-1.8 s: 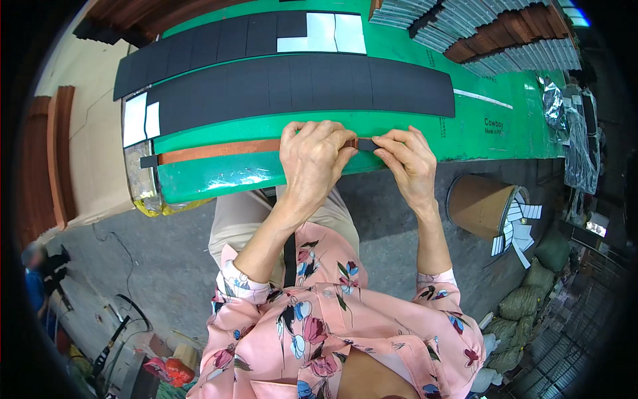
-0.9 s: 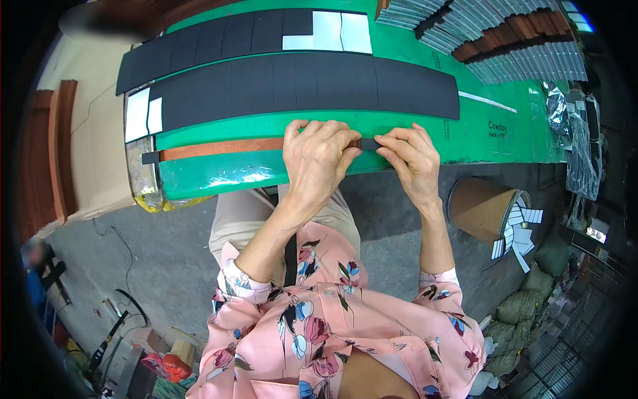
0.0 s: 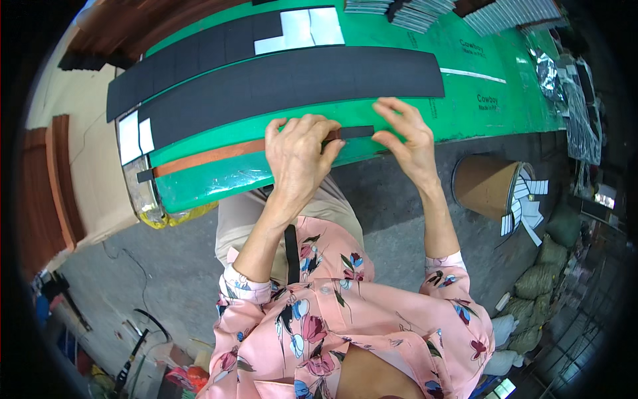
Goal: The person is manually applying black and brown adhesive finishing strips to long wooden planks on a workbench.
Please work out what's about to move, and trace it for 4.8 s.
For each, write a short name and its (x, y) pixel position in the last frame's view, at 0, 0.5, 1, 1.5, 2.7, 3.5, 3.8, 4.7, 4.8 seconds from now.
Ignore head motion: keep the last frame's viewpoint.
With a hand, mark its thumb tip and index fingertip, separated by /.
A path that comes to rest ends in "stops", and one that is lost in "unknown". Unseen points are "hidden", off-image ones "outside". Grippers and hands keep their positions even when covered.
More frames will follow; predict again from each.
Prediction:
brown wooden plank: (249, 148) (249, 148) (249, 148) (249, 148) (105, 24) hidden hidden hidden hidden
brown wooden plank: (55, 186) (55, 186) (55, 186) (55, 186) (55, 186) (55, 186) hidden (157, 139) (198, 129)
left hand: (339, 142)/(335, 129) (343, 138)/(337, 128) (333, 138)/(331, 124) (341, 145)/(352, 122) (41, 142)/(44, 121) (66, 162)/(52, 158) (76, 198)/(58, 198) (199, 225)/(176, 201) (178, 210)/(147, 196)
right hand: (373, 135)/(376, 114) (366, 143)/(370, 125) (362, 136)/(365, 119) (365, 141)/(363, 117) outside outside (320, 46)/(310, 43) (210, 175)/(189, 135) (252, 158)/(223, 127)

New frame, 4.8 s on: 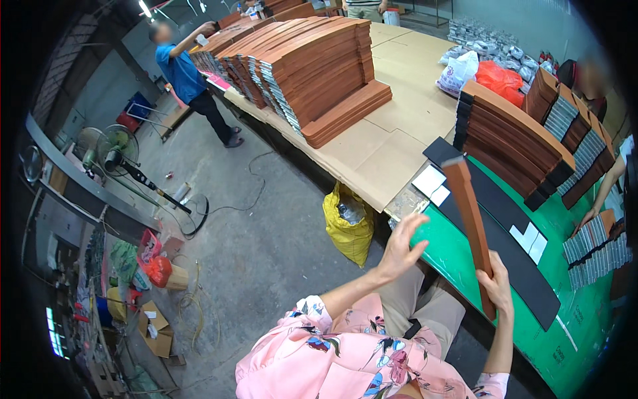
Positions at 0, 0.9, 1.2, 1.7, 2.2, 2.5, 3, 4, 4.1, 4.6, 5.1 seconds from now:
brown wooden plank: (477, 234) (482, 269) (487, 277) stops
small black adhesive pad: hidden hidden hidden hidden hidden hidden (456, 187) (472, 260) (472, 265) (461, 276) (477, 258)
left hand: (429, 247)/(430, 221) (449, 239)/(452, 222) (449, 241)/(454, 228) (434, 220)/(439, 209) (435, 222)/(439, 207) (446, 229)/(448, 212) (445, 225)/(447, 208) (468, 253)/(471, 242) (468, 268)/(471, 257) (454, 279)/(461, 269) (443, 239)/(448, 220)
right hand: (479, 273)/(481, 247) (504, 294)/(509, 284) (502, 295)/(510, 280) (493, 241)/(493, 238) (444, 190)/(444, 185) (455, 197)/(455, 198) (461, 186)/(460, 186) (477, 270)/(477, 264) (474, 275)/(475, 268) (463, 286)/(469, 274) (474, 264)/(475, 255)

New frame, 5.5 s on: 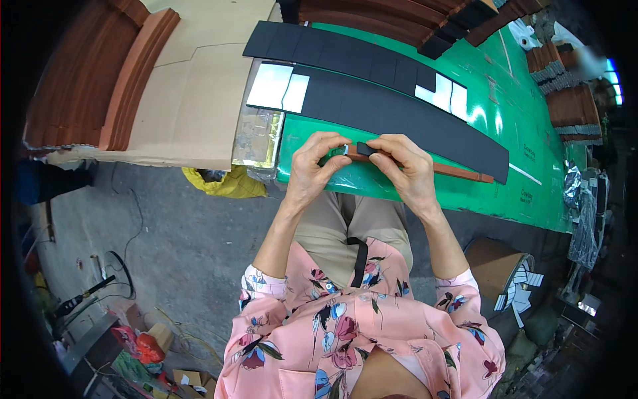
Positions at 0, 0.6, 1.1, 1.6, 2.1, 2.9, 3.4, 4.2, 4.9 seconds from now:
small black adhesive pad: hidden hidden hidden hidden hidden hidden hidden (463, 137) (446, 200)
right hand: (371, 159)/(372, 144) (368, 161)/(369, 147) (367, 160)/(368, 147) (378, 158)/(381, 141) (377, 165)/(371, 153) (419, 98)/(424, 85) (425, 96)/(424, 91) (470, 136)/(467, 132) (452, 211)/(460, 201)

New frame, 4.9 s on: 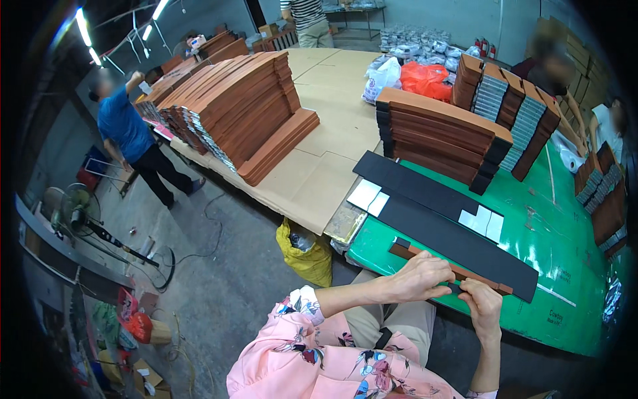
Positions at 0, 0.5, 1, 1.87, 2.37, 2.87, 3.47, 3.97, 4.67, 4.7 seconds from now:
brown wooden plank: (457, 270) (457, 270) (459, 272) (434, 265) stops
small black adhesive pad: (456, 287) (472, 300) (519, 302) (488, 289) (482, 289) (480, 288) (479, 288) (486, 288) stops
left hand: (446, 295)/(450, 281) (456, 309)/(467, 296) (445, 283)/(462, 273) (469, 291)/(473, 281) (469, 292)/(473, 283) (469, 292)/(473, 282) (470, 292)/(472, 282) (472, 289)/(476, 279) (471, 293)/(481, 285) (471, 293)/(482, 284)
right hand: (459, 298)/(465, 287) (475, 310)/(481, 298) (513, 307)/(516, 299) (487, 297)/(493, 287) (483, 299)/(488, 288) unknown

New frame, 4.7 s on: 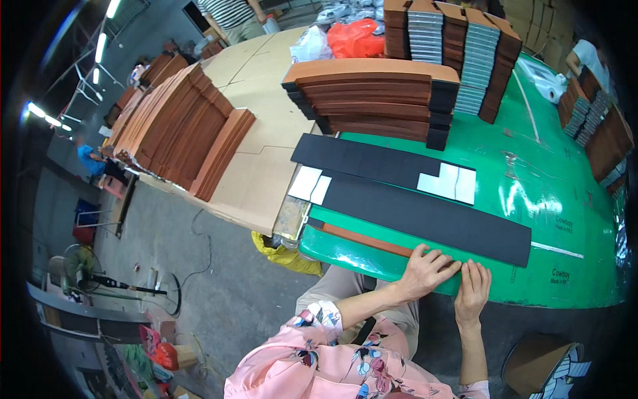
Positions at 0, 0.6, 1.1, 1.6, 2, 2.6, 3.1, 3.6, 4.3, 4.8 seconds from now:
brown wooden plank: (391, 248) (391, 248) (391, 248) (379, 195) (367, 58) stops
brown wooden plank: (217, 151) (217, 151) (217, 151) (217, 151) (217, 151) (217, 151) (222, 150) (269, 201) (378, 220) (392, 248)
left hand: (447, 270)/(457, 260) (448, 278)/(461, 262) (399, 265)/(407, 244) (276, 191)/(280, 180) (280, 81)/(276, 69) (248, 147)/(239, 131) (223, 173)/(208, 159) (283, 219)/(281, 212) (330, 250)/(320, 228) (330, 233)/(326, 213)
right hand: (463, 279)/(466, 265) (461, 286)/(468, 265) (473, 272)/(483, 253) (495, 226)/(496, 210) (462, 74)/(469, 61) (489, 126)/(496, 107) (422, 189)/(413, 182) (304, 227)/(304, 209) (402, 249)/(398, 225) (413, 253)/(409, 236)

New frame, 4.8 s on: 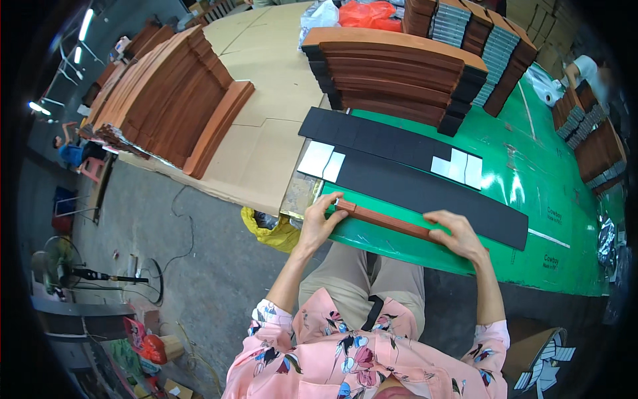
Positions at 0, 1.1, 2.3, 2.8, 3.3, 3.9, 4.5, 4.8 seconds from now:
brown wooden plank: (407, 227) (416, 230) (416, 230) (420, 232) (433, 236) stops
small black adhesive pad: hidden (341, 152) (522, 233) (472, 223) (365, 213) stops
left hand: (344, 212)/(340, 191) (348, 188)/(345, 175) (339, 217)/(344, 192) (354, 218)/(353, 200) (359, 219)/(360, 207) stops
right hand: (431, 233)/(427, 216) (351, 155)/(350, 154) (524, 235)/(522, 225) (469, 230)/(471, 216) (368, 220)/(370, 209) stops

